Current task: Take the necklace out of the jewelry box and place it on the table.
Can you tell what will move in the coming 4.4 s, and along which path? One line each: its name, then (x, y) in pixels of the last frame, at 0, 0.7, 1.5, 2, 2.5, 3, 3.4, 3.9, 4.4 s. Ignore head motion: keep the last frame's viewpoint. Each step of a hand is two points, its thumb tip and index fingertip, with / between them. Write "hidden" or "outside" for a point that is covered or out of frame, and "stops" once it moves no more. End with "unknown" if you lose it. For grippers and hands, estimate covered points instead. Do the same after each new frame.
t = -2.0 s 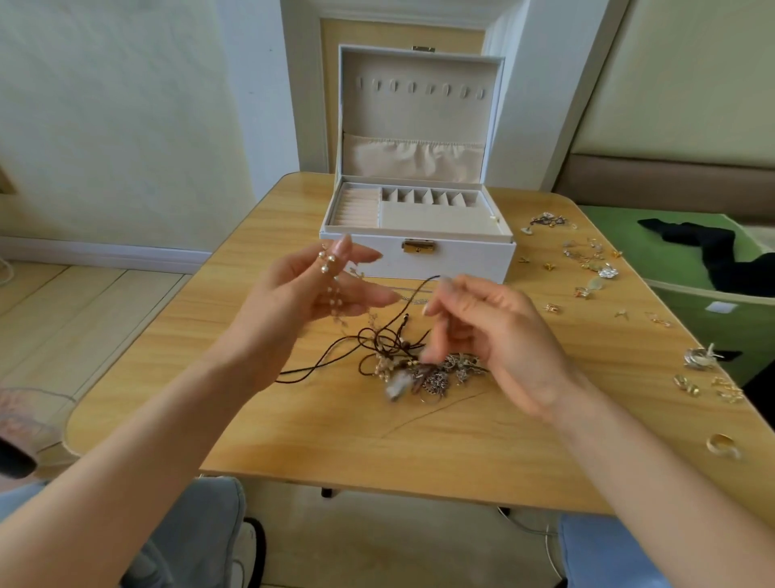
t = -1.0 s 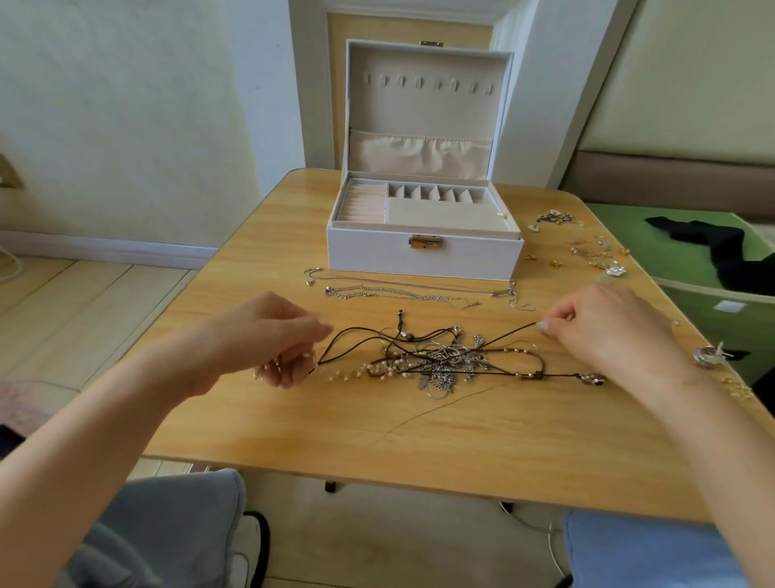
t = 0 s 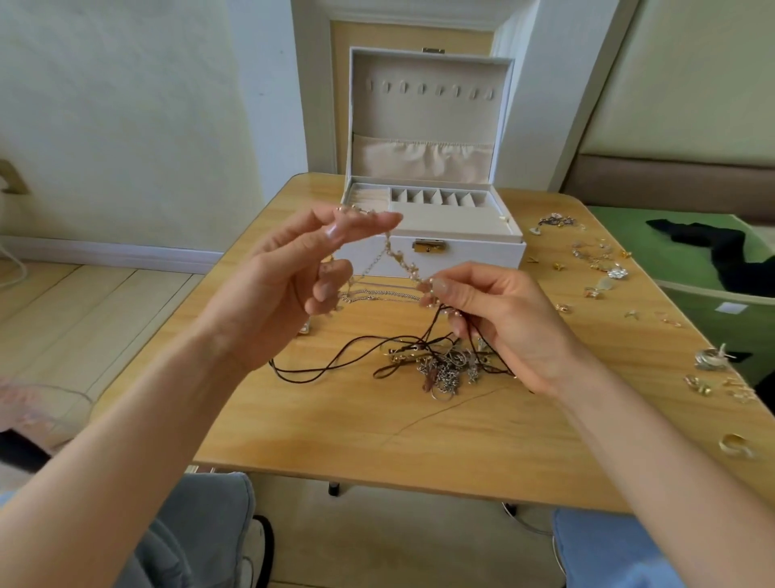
pearl bead necklace: (387, 246) (411, 257) (443, 259) (424, 236) (435, 235) (438, 272) (436, 269) (443, 314) (435, 318)
black cord necklace with square pendant: (451, 333) (469, 388) stops
left hand: (351, 232)/(365, 228) (408, 267)/(431, 231) (421, 262)/(415, 264) (374, 223)/(371, 225) (371, 238)/(360, 233) (375, 255)/(363, 253) (355, 266)/(353, 271) (375, 302)/(378, 297) (310, 344)/(299, 319)
right hand: (433, 290)/(422, 291) (400, 315)/(386, 278) (447, 257)/(447, 264) (431, 295)/(429, 281) (500, 257)/(491, 258) (475, 259)/(484, 247) (507, 278)/(502, 255) (513, 317)/(499, 312) (434, 350)/(424, 328)

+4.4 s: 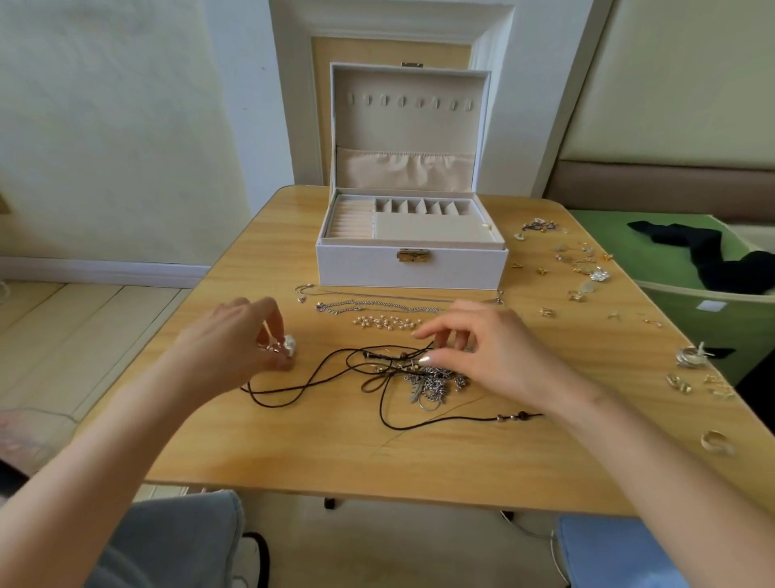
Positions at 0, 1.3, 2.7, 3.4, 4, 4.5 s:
silver chain necklace with feather pendant: (427, 384) (462, 424) (427, 316) (409, 315) (377, 329) (398, 333)
black cord necklace with white-silver pendant: (303, 377) (324, 429) stops
left hand: (297, 357)/(285, 333) (433, 453)/(433, 406) (408, 270)/(444, 264) (381, 277)/(400, 282) (399, 297)/(411, 283) (387, 289)/(380, 304)
right hand: (419, 359)/(409, 337) (470, 411)/(477, 404) (435, 353)/(419, 314) (445, 314)/(436, 301) (408, 332)/(390, 284) (425, 301)/(426, 308)

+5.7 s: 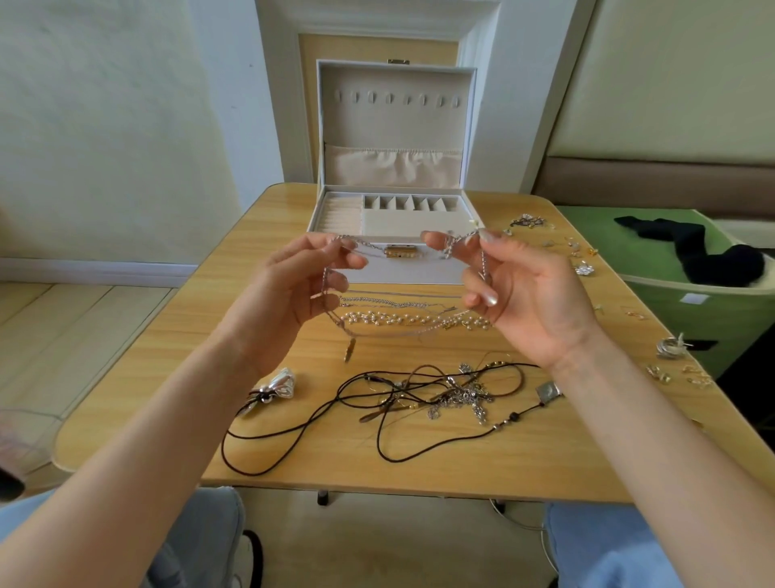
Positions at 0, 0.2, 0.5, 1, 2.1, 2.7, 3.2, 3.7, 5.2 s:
silver chain necklace with feather pendant: (402, 291) (404, 318) (411, 319) (400, 314) (404, 322) (411, 320) (409, 321) (403, 315) (402, 274)
left hand: (344, 249)/(351, 248) (373, 285)/(378, 287) (421, 293)/(412, 282) (402, 278)/(397, 278) (403, 292)/(406, 284) (403, 301)/(399, 300) (414, 297)/(414, 294) (392, 273)/(396, 272) (311, 262)/(311, 241)
right hand: (476, 241)/(479, 246) (451, 254)/(438, 258) (425, 272)/(408, 274) (418, 270)/(420, 277) (406, 286)/(412, 286) (429, 272)/(434, 277) (418, 275)/(419, 273) (427, 273)/(429, 267) (487, 254)/(478, 257)

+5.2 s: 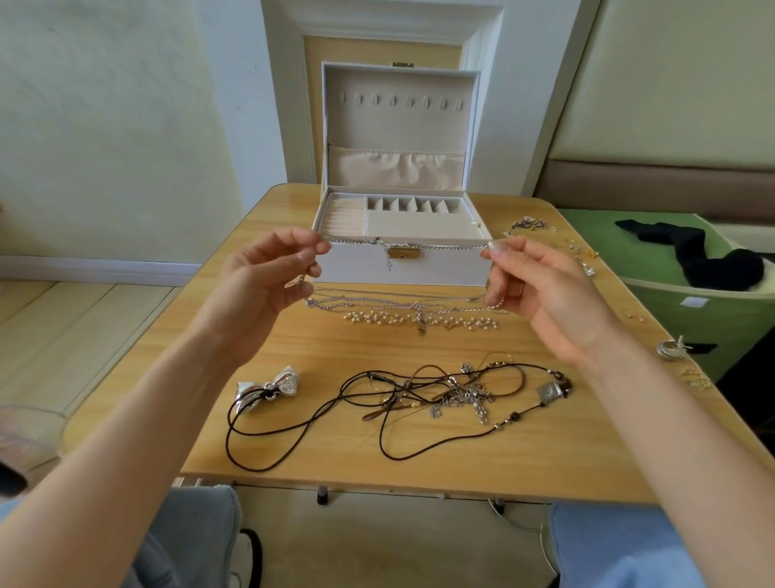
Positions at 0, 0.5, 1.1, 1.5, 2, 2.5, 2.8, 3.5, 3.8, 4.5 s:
silver chain necklace with feather pendant: (406, 274) (407, 269) (398, 258) (399, 257) (400, 260) (397, 268) (402, 272) (407, 273) (414, 280) (414, 298)
left hand: (316, 262)/(316, 241) (310, 256)/(332, 252) (343, 258)/(325, 187) (323, 256)/(309, 215) (319, 254)/(299, 193) (286, 242)/(309, 228) (291, 258)/(302, 236) (316, 268)/(311, 262) (343, 267)/(338, 286) (343, 252)/(337, 274)
right hand: (490, 256)/(480, 258) (498, 231)/(486, 236) (475, 242)/(466, 250) (486, 232)/(485, 253) (501, 224)/(494, 248) (489, 233)/(480, 248) (504, 225)/(495, 241) (505, 227)/(483, 238) (514, 216)/(499, 226) (504, 224)/(487, 232)

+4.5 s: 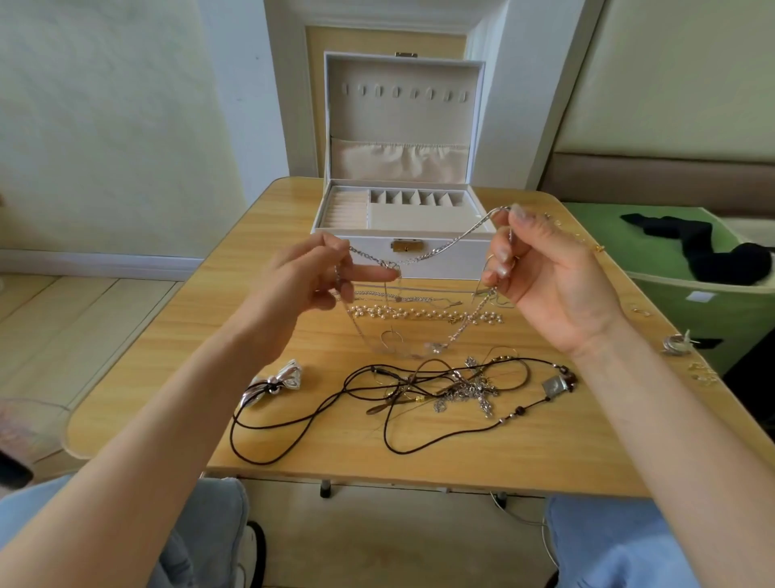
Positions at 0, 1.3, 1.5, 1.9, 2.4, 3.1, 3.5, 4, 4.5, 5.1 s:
silver chain necklace with feather pendant: (419, 291) (411, 248) (413, 256) (411, 259) (408, 261) (416, 283) (414, 284) (412, 285) (403, 291) (420, 287)
left hand: (347, 245)/(341, 266) (332, 219)/(333, 225) (338, 222)/(335, 215) (317, 225)/(318, 228) (305, 219)/(301, 222) (340, 272)/(353, 282) (350, 268)/(341, 312) (330, 238)/(310, 263) (334, 239)/(347, 235) (318, 217)/(334, 252)
right hand: (510, 216)/(493, 224) (514, 217)/(509, 220) (512, 217)/(499, 225) (511, 219)/(497, 228) (510, 220)/(497, 228) (522, 211)/(509, 220) (518, 210)/(508, 223) (501, 227)/(495, 233) (481, 250)/(474, 239) (513, 227)/(512, 213)

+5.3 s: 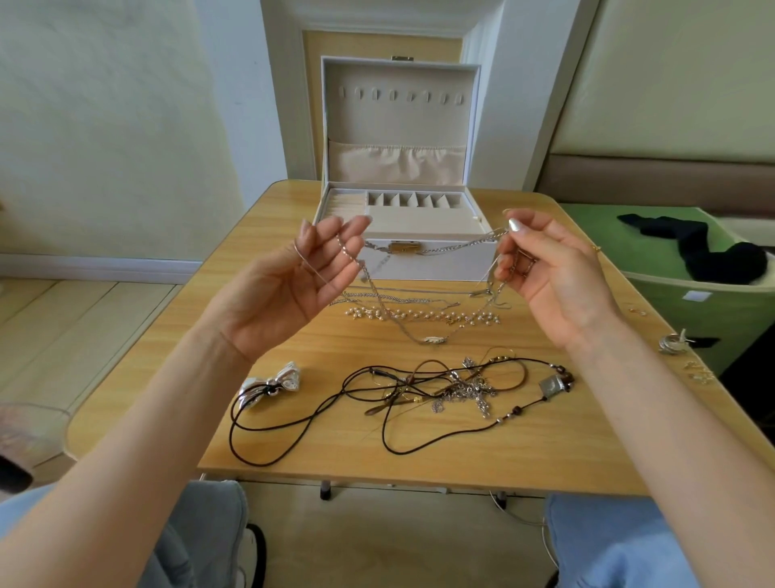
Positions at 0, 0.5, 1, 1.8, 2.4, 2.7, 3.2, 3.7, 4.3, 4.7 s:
silver chain necklace with feather pendant: (421, 285) (417, 289) (410, 286) (409, 289) (407, 290) (390, 277) (404, 303) (406, 333) stops
left hand: (321, 230)/(343, 227) (346, 270)/(321, 254) (320, 224)/(337, 252) (334, 266)/(324, 255) (332, 261)/(321, 251) (290, 250)/(288, 237) (286, 294)/(304, 279) (304, 323)/(313, 319) (362, 330)/(360, 321) (411, 434)/(411, 373)
right hand: (508, 229)/(506, 215) (505, 231)/(505, 215) (503, 231)/(501, 216) (498, 235)/(494, 220) (494, 239)/(491, 224) (477, 270)/(465, 260) (502, 298)/(497, 290) (509, 330)/(504, 322) (488, 352)/(482, 344) (490, 381)/(490, 361)

